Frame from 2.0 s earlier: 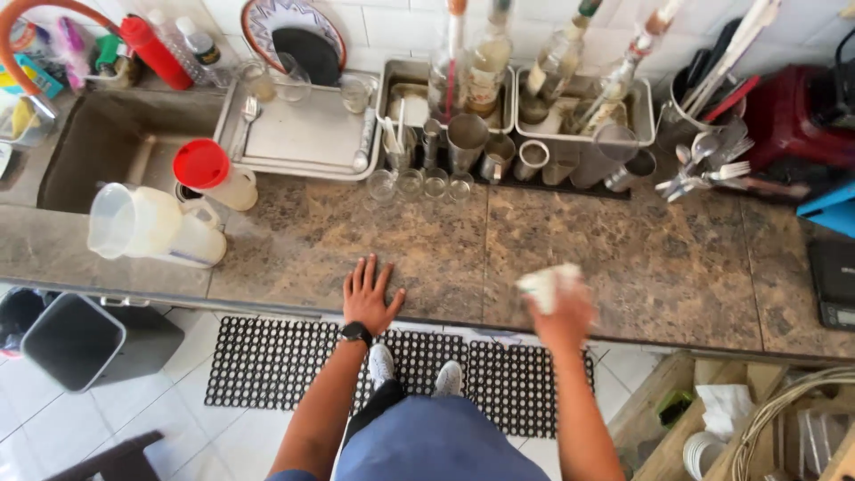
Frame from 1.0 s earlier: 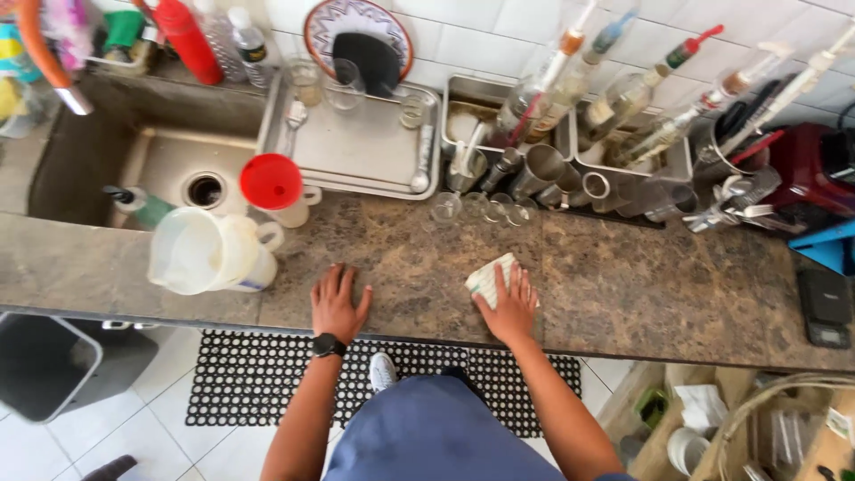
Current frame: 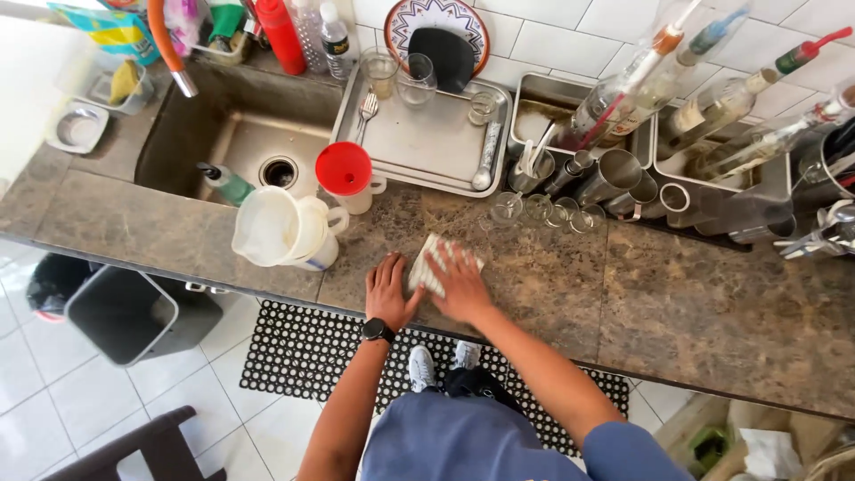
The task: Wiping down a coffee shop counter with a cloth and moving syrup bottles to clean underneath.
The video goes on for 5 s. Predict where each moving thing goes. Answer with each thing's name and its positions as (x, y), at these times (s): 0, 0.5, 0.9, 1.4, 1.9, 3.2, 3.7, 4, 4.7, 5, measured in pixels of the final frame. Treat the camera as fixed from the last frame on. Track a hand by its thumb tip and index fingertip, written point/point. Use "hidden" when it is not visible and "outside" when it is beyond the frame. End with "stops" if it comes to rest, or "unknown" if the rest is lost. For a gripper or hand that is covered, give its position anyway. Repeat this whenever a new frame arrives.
white checked cleaning cloth: (440, 266) (525, 274) (483, 303) (485, 264) (566, 293) (497, 285) (479, 299) (637, 312) (598, 306) (565, 276)
right hand: (425, 294)/(427, 254) (507, 287)/(520, 256) (465, 328)/(472, 286) (462, 275)/(486, 245) (538, 303)/(561, 275) (475, 296)/(498, 265) (466, 318)/(479, 281) (613, 300)/(651, 295) (572, 313)/(599, 285) (539, 279)/(570, 258)

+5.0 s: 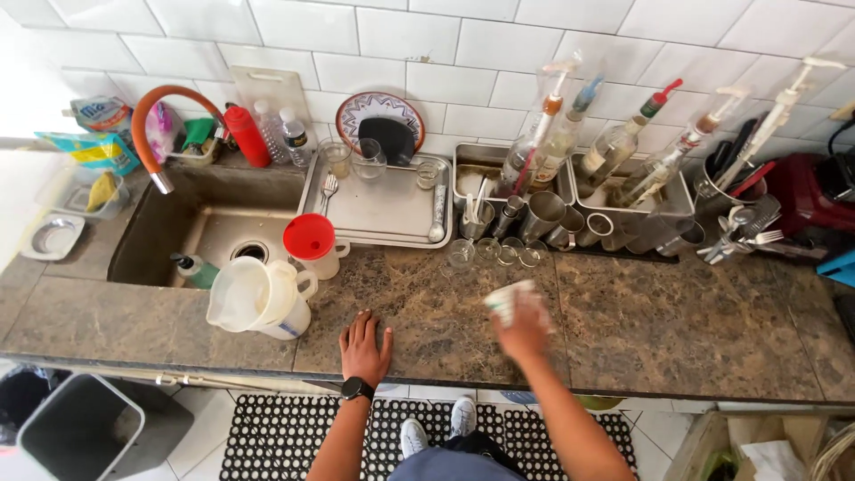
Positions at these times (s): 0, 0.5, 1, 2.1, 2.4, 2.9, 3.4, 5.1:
white checked cleaning cloth: (516, 305) (584, 333) (505, 347) (541, 304) (485, 341) (516, 309) (615, 350) (712, 345)
right hand: (493, 311)/(517, 289) (562, 337)/(587, 315) (498, 365)/(508, 329) (522, 304)/(549, 288) (477, 358)/(491, 326) (499, 320)/(521, 295) (596, 355)/(618, 333) (693, 342)/(717, 328)

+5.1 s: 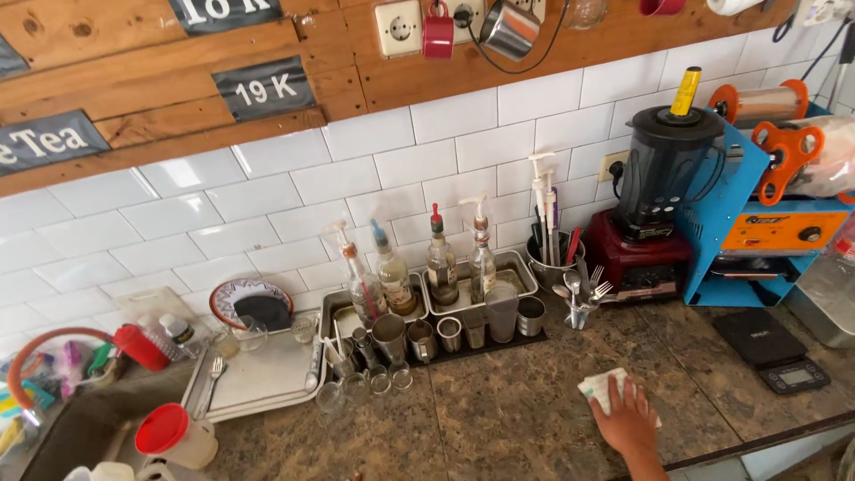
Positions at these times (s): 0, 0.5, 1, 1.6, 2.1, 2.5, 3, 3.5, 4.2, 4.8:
white checked cleaning cloth: (613, 397) (578, 421) (516, 425) (487, 416) (539, 416) (429, 445) (478, 415) (549, 405) (533, 399) (524, 404)
right hand: (592, 401)/(613, 377) (571, 439)/(577, 396) (505, 444)/(513, 408) (472, 431)/(485, 396) (515, 412)/(547, 396) (412, 464)/(428, 428) (459, 424)/(482, 394) (526, 405)/(555, 384) (511, 400)/(534, 377) (503, 412)/(525, 387)

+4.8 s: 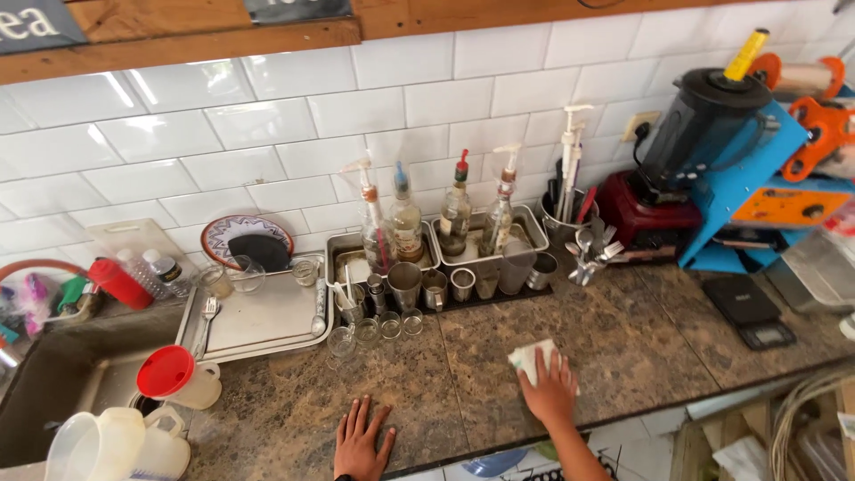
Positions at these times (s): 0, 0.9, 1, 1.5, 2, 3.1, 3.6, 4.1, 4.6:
white checked cleaning cloth: (540, 365) (486, 373) (476, 395) (493, 360) (554, 360) (417, 404) (421, 386) (388, 390) (400, 417)
left hand: (394, 430)/(387, 407) (394, 430)/(386, 408) (392, 429)/(384, 408) (393, 433)/(386, 410) (393, 432)/(385, 410) (442, 420)/(435, 388) (448, 400)/(436, 372) (412, 395)/(398, 368) (434, 433)/(421, 398)
right hand: (519, 372)/(540, 348) (473, 387)/(482, 356) (465, 417)/(466, 383) (482, 375)/(487, 341) (534, 362)/(553, 341) (511, 388)/(527, 371) (510, 391)/(526, 374) (509, 393)/(526, 375) (509, 399)/(523, 379)

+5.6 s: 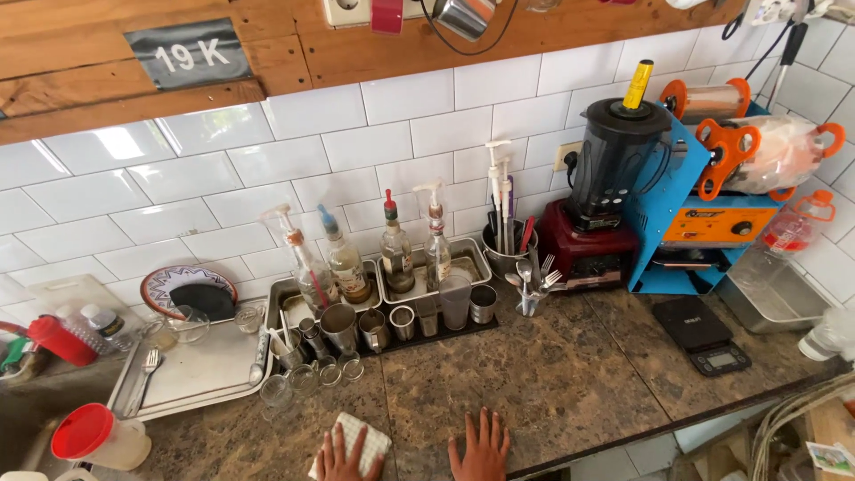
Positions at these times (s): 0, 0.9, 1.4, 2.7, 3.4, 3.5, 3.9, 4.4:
white checked cleaning cloth: (351, 449) (368, 428) (346, 453) (409, 460) (408, 453) (397, 467) (337, 426) (346, 455)
left hand: (385, 454)/(365, 423) (401, 438)/(383, 408) (375, 468)/(358, 436) outside/(428, 450) (441, 479)/(431, 440) outside/(420, 454) (368, 420)/(348, 399) (378, 466)/(361, 436)

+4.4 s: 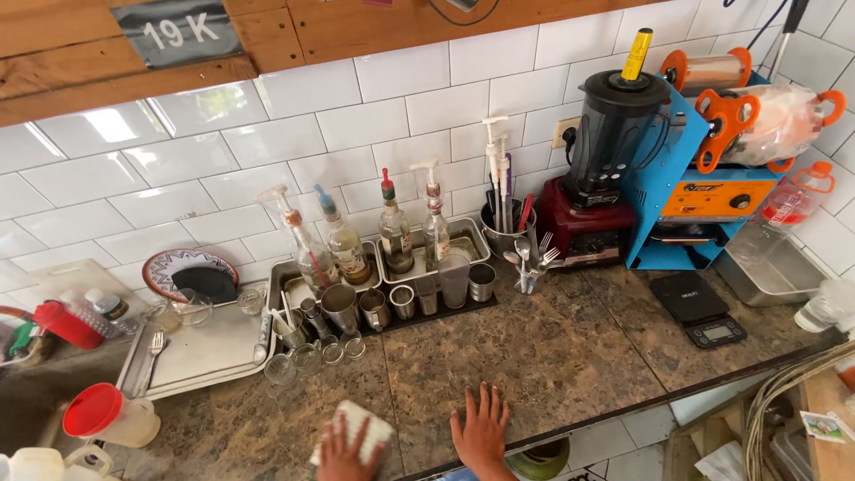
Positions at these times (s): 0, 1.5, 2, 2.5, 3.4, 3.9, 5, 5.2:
white checked cleaning cloth: (351, 436) (365, 443) (379, 392) (442, 430) (525, 370) (557, 376) (525, 360) (459, 418)
left hand: (382, 446)/(366, 417) (400, 457)/(386, 425) (409, 399)/(393, 374) (433, 436)/(426, 412) (383, 415)/(366, 386) stops
right hand: (452, 414)/(468, 390) (456, 417)/(473, 398) (458, 415)/(476, 393) (442, 433)/(458, 397) (503, 363)/(530, 350) (535, 387)/(555, 360) (492, 376)/(529, 350) (439, 441)/(449, 403)

